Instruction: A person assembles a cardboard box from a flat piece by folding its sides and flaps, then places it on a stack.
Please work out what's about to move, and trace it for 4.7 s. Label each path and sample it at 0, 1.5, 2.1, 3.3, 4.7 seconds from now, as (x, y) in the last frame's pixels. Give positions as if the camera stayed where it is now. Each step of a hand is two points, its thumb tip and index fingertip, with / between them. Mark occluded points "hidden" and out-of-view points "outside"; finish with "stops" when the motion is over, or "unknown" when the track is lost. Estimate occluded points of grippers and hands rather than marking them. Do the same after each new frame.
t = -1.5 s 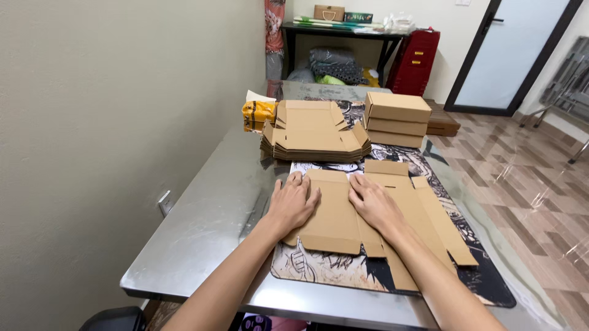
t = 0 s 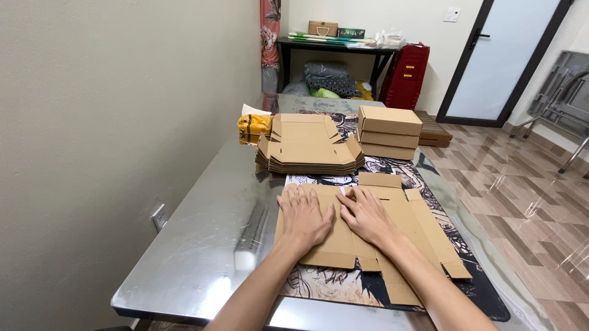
flat cardboard box blank: (366, 230) (355, 230) stops
left hand: (333, 205)/(310, 191) (342, 213)/(333, 200) (348, 214)/(338, 199) (324, 207)/(318, 193) (293, 202)/(285, 188)
right hand: (342, 207)/(336, 202) (348, 210)/(335, 199) (359, 208)/(349, 199) (356, 208)/(352, 195) (377, 207)/(375, 193)

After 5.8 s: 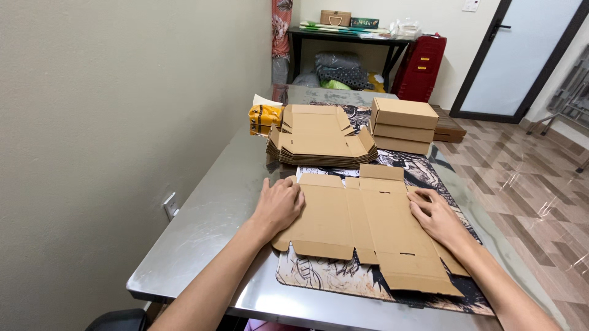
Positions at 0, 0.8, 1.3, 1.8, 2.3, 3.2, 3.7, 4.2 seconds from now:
left hand: (301, 193)/(297, 196) (325, 210)/(301, 212) (334, 220)/(301, 191) (335, 222)/(323, 198) (369, 243)/(332, 200) (370, 250)/(338, 200) stops
right hand: (411, 204)/(406, 197) (430, 235)/(420, 215) (430, 238)/(420, 215) (436, 253)/(424, 224) (414, 251)/(403, 223) (376, 249)/(385, 211) (373, 251)/(384, 210) (376, 255)/(382, 212)

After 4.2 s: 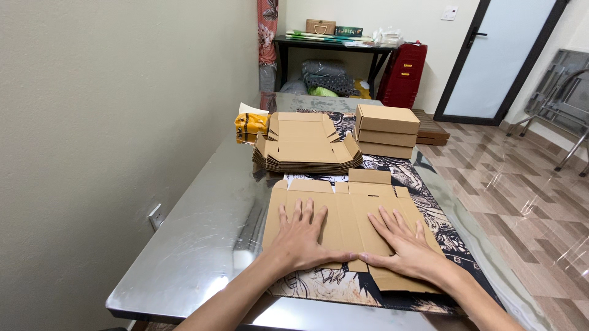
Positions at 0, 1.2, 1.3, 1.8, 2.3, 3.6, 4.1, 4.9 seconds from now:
left hand: (355, 255)/(324, 206) (355, 254)/(325, 205) (355, 254)/(324, 206) (356, 255)/(325, 206) (354, 255)/(328, 208) (320, 213)/(304, 195) (314, 208)/(302, 194) (276, 215)/(293, 214)
right hand: (363, 259)/(368, 216) (437, 257)/(433, 218) (434, 266)/(428, 221) (404, 277)/(398, 232) (400, 246)/(401, 210) (360, 200)/(373, 190) (355, 215)/(354, 200) (435, 227)/(418, 213)

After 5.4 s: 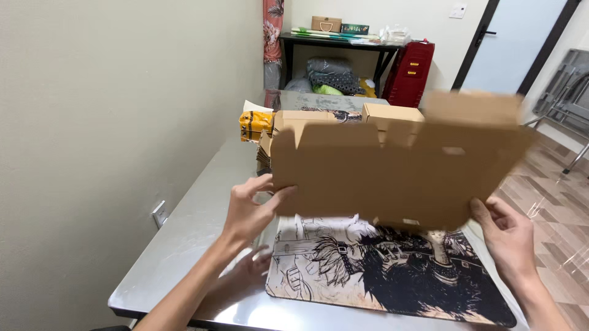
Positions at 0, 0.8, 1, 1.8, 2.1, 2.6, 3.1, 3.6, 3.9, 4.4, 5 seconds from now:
flat cardboard box blank: (388, 171) (363, 225) (357, 214) (353, 229) (355, 232) (351, 222) stops
left hand: (292, 193)/(293, 179) (320, 279)/(313, 224) (317, 264)/(308, 215) (318, 271)/(306, 253) (319, 274)/(317, 251) (313, 262)/(313, 234) (310, 254)/(310, 229) (309, 253)/(309, 230) (309, 254)/(310, 231) (309, 254)/(310, 235) (308, 253)/(309, 236)
right hand: (473, 203)/(468, 196) (444, 231)/(446, 202) (435, 243)/(451, 191) (421, 256)/(418, 245) (414, 259)/(410, 239) (443, 262)/(435, 247) (443, 254)/(435, 237) (436, 246)/(429, 234) (434, 249)/(429, 239) (440, 249)/(435, 235) (429, 251)/(427, 241)

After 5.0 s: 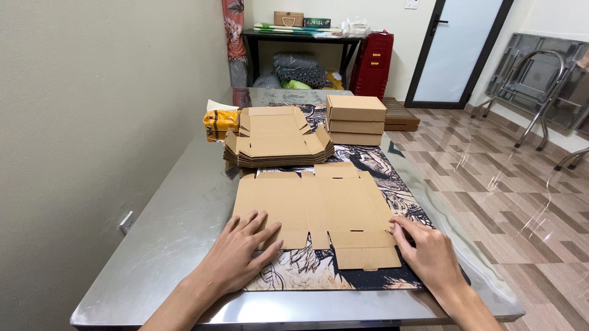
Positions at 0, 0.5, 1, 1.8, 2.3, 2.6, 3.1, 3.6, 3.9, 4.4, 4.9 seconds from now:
flat cardboard box blank: (318, 211) (317, 212) (316, 210) (316, 211) (315, 212) (316, 212) (315, 213) (316, 213) (331, 216) (340, 215) (345, 214)
left hand: (279, 246)/(281, 229) (279, 244)/(280, 229) (307, 257)/(310, 236) (349, 268)/(347, 249) (348, 267)/(351, 260) (348, 268)/(353, 254) (341, 262)/(342, 223) (341, 259)/(327, 251) (281, 244)/(274, 249) (281, 249)/(277, 248) (284, 256)/(287, 235)
right hand: (394, 230)/(391, 221) (386, 234)/(382, 228) (379, 241)/(372, 231) (382, 242)/(370, 229) (374, 245)/(358, 220) (360, 245)/(342, 217) (343, 246)/(327, 211) (335, 247)/(328, 213) (357, 251)/(352, 218) (367, 250)/(360, 233) (376, 245)/(368, 225)

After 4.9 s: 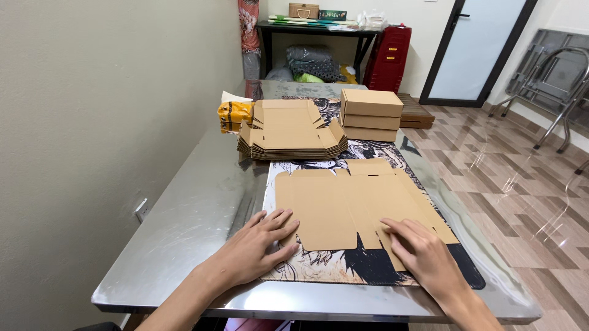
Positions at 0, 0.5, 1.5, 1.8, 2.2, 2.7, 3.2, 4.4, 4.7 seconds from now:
flat cardboard box blank: (359, 210) (360, 210) (359, 210) (365, 209) (367, 210) (367, 210) (367, 210) (361, 219) (351, 226)
left hand: (297, 248)/(299, 228) (296, 247)/(301, 223) (296, 247)/(298, 231) (296, 248)/(306, 226) (294, 247)/(305, 239) (301, 251)/(304, 245) (306, 257)/(311, 241) (302, 194)/(288, 186) (290, 191)/(287, 186)
right hand: (389, 242)/(381, 222) (385, 243)/(377, 226) (374, 244)/(357, 230) (377, 239)/(364, 227) (373, 244)/(355, 231) (365, 251)/(345, 238) (356, 250)/(344, 227) (324, 212)/(327, 215) (335, 201)/(327, 186)

